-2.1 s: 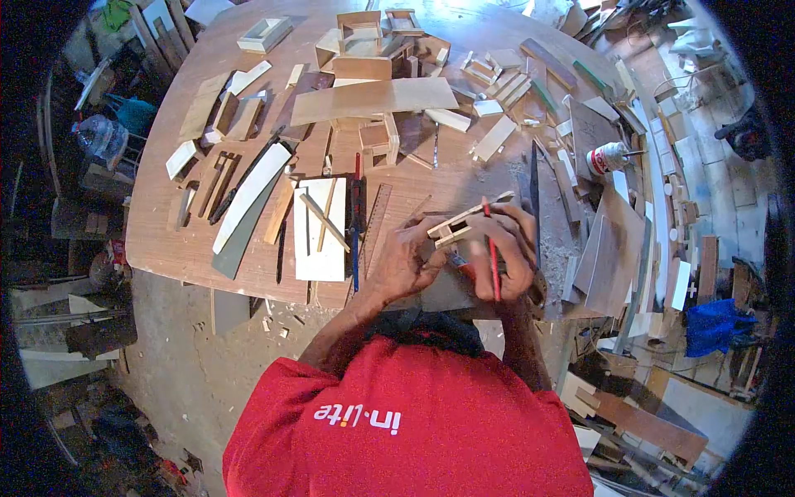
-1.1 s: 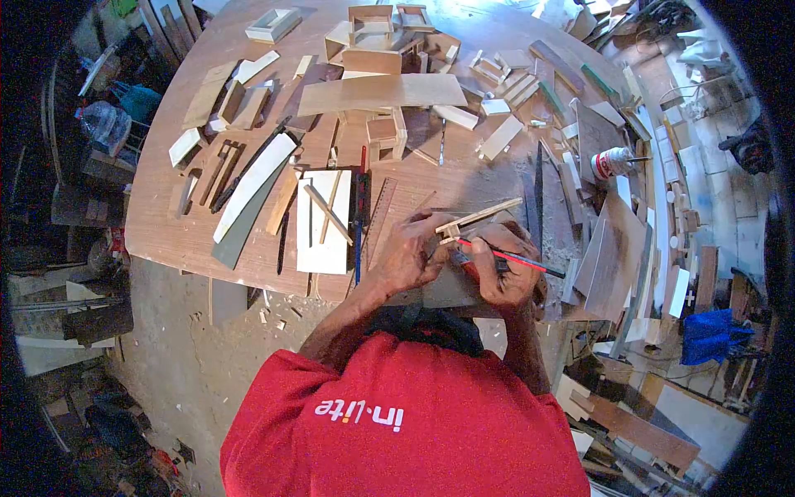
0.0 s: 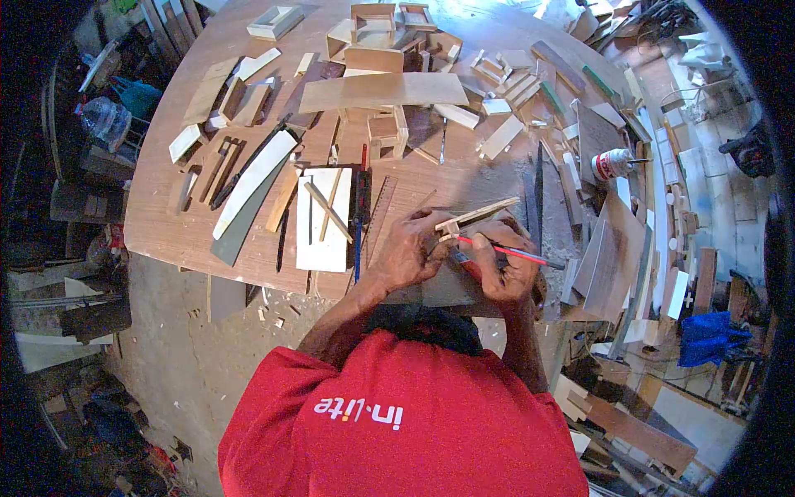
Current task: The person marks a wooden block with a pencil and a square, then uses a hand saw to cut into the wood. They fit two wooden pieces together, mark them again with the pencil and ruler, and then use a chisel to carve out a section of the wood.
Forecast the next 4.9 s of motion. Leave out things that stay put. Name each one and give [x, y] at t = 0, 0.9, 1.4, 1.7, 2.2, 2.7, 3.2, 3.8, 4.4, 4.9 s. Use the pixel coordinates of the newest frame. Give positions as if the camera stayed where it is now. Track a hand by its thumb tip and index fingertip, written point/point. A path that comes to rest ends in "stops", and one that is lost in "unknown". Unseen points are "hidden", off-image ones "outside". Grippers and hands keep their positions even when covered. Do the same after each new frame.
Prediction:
red and black pencil: [511, 252] [505, 257] [503, 256] [512, 254] [536, 252] [520, 243] [515, 253] [492, 249] [489, 246] [497, 230]
small flat plywood panel: [478, 212] [479, 207] [477, 207] [470, 200] [442, 192] [440, 195] [444, 201] [440, 209] [443, 219] [447, 237]
wooden assembly with raised edge strips: [473, 226] [477, 221] [475, 220] [472, 214] [465, 176] [464, 178] [462, 172] [453, 187] [453, 199] [450, 202]
left hand: [445, 244]/[455, 219] [449, 252]/[459, 227] [447, 253]/[459, 229] [448, 243]/[455, 229] [418, 191]/[424, 184] [415, 194]/[425, 191] [433, 204]/[432, 190] [436, 217]/[440, 215] [439, 228]/[436, 230] [423, 225]/[415, 218]
right hand: [480, 238]/[477, 235] [477, 239]/[476, 231] [475, 238]/[473, 230] [491, 236]/[485, 227] [519, 234]/[510, 227] [489, 228]/[483, 228] [501, 219]/[493, 219] [470, 225]/[472, 223] [476, 224]/[476, 229] [479, 218]/[478, 213]

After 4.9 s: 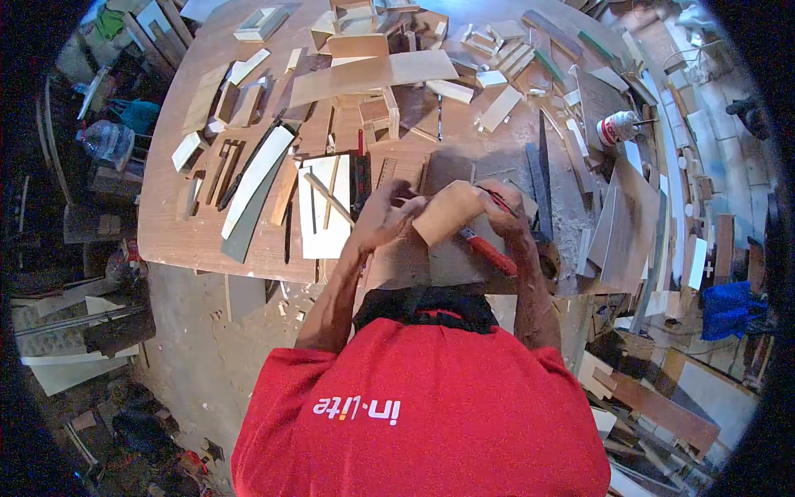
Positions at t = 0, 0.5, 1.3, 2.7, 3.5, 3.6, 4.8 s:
red and black pencil: [499, 201] [531, 246] [503, 276] [505, 277] [508, 274] [508, 275] [458, 274]
small flat plywood panel: [447, 212] [416, 205] [414, 207] [443, 228] [455, 220] [459, 223] [364, 243]
left hand: [420, 202]/[413, 196] [415, 208]/[414, 208] [410, 214]/[407, 204] [440, 235]/[435, 229] [455, 232]/[443, 218] [458, 234]/[445, 221] [361, 251]/[354, 237]
right hand: [480, 191]/[478, 186] [529, 222]/[531, 219] [496, 258]/[506, 247] [501, 265]/[507, 249] [498, 267]/[507, 249] [498, 267]/[507, 249] [446, 259]/[454, 255]

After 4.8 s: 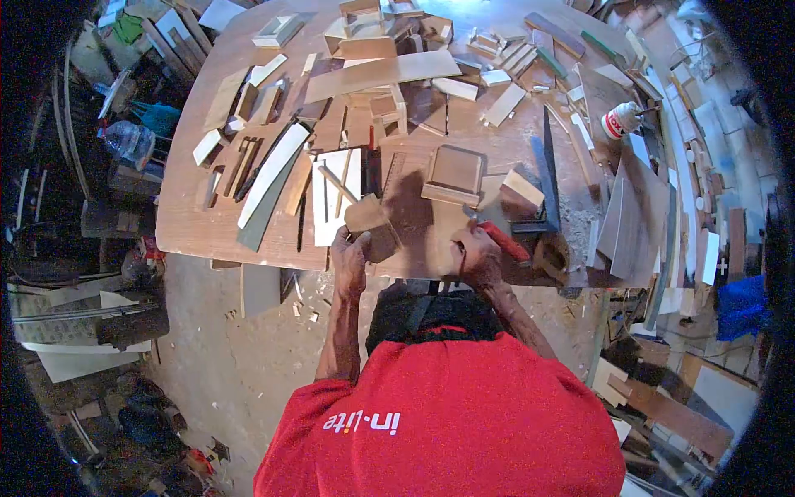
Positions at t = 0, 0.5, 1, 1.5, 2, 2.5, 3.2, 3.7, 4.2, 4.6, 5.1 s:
red and black pencil: [463, 258] [416, 291] [423, 316] [432, 346] [460, 328] [484, 324] [505, 313] [513, 304] [506, 314] [499, 305] [497, 295]
small flat plywood panel: [371, 227] [328, 215] [329, 220] [358, 210] [377, 188] [395, 171] [465, 212] [485, 231] [462, 204] [451, 194] [444, 187]
transparent ruler: [391, 186] [391, 186] [381, 218] [395, 224] [401, 206] [416, 196] [460, 205] [484, 222] [462, 196] [455, 199] [450, 198]
left hand: [368, 234]/[363, 223] [321, 219]/[320, 212] [323, 224]/[323, 216] [353, 218]/[356, 203] [381, 192]/[379, 182] [397, 177]/[393, 167] [470, 221]/[464, 208] [494, 244]/[490, 224] [471, 207]/[466, 189] [459, 193]/[453, 171] [448, 180]/[443, 168]
right hand: [452, 243]/[459, 240] [392, 296]/[397, 296] [372, 279]/[368, 285] [410, 320]/[407, 321] [435, 303]/[434, 305] [458, 296]/[458, 298] [484, 296]/[487, 288] [494, 284]/[496, 277] [489, 283]/[486, 278] [481, 275]/[479, 271] [480, 262]/[478, 260]

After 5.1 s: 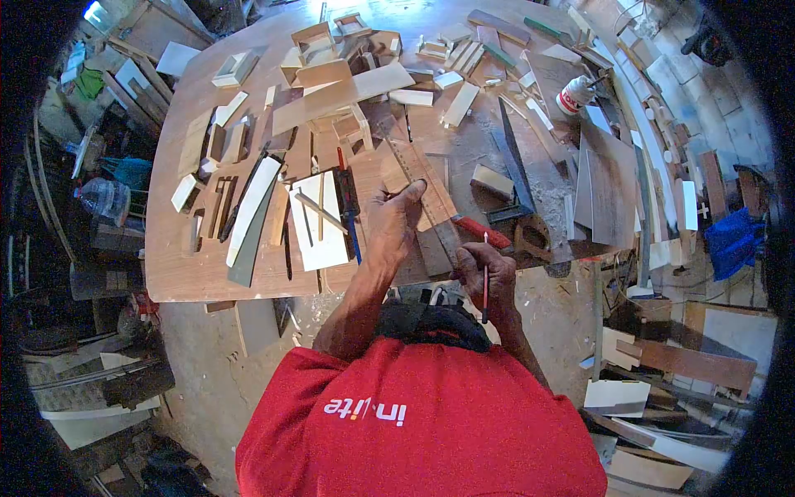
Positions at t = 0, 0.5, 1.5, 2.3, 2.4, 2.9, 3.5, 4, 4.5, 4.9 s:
red and black pencil: [486, 280] [502, 273] [484, 244] [479, 249] [481, 266] [485, 264] [491, 200] [487, 267] [529, 262] [527, 262]
small flat plywood panel: [416, 190] [423, 191] [429, 197] [416, 193] [412, 189] [419, 195] [437, 212] [424, 201] [431, 209] [430, 227]
transparent ruler: [424, 200] [432, 203] [438, 218] [425, 206] [422, 202] [427, 208] [445, 228] [450, 214] [507, 220] [504, 214]
left hand: [418, 182]/[412, 172] [430, 186]/[419, 178] [440, 198]/[433, 191] [426, 191]/[421, 186] [422, 186]/[417, 180] [430, 191]/[422, 186] [443, 211]/[442, 201] [429, 188]/[428, 188] [418, 180]/[429, 188] [431, 217]/[435, 210]
right hand: [463, 252]/[461, 251] [479, 241]/[481, 237] [459, 213]/[465, 205] [450, 230]/[454, 224] [456, 250]/[457, 245] [459, 242]/[461, 240] [471, 178]/[471, 177] [457, 259]/[454, 257] [502, 247]/[501, 246] [502, 252]/[499, 252]

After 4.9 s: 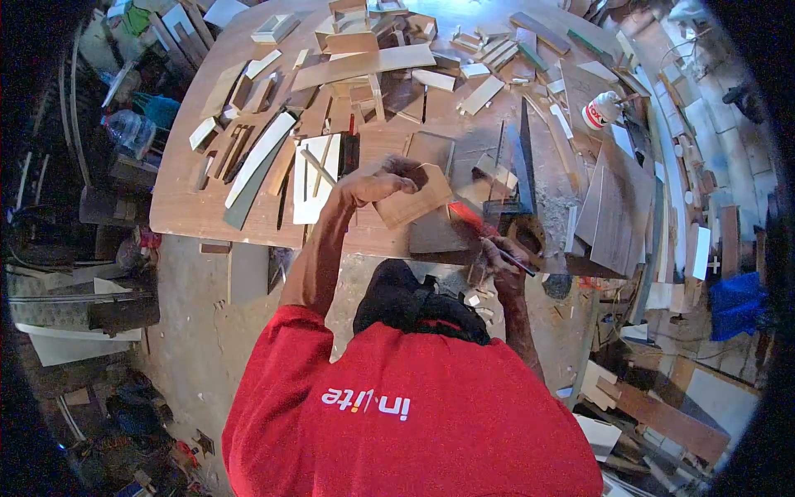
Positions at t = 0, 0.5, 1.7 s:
red and black pencil: [511, 258] [477, 241] [423, 190]
small flat plywood panel: [414, 196] [392, 178] [379, 176]
transparent ruler: [494, 201] [447, 181] [363, 146]
left hand: [415, 186]/[423, 182] [390, 169]/[400, 161] [374, 164]/[380, 163]
right hand: [487, 241]/[485, 241] [454, 230]/[455, 229] [408, 197]/[419, 214]

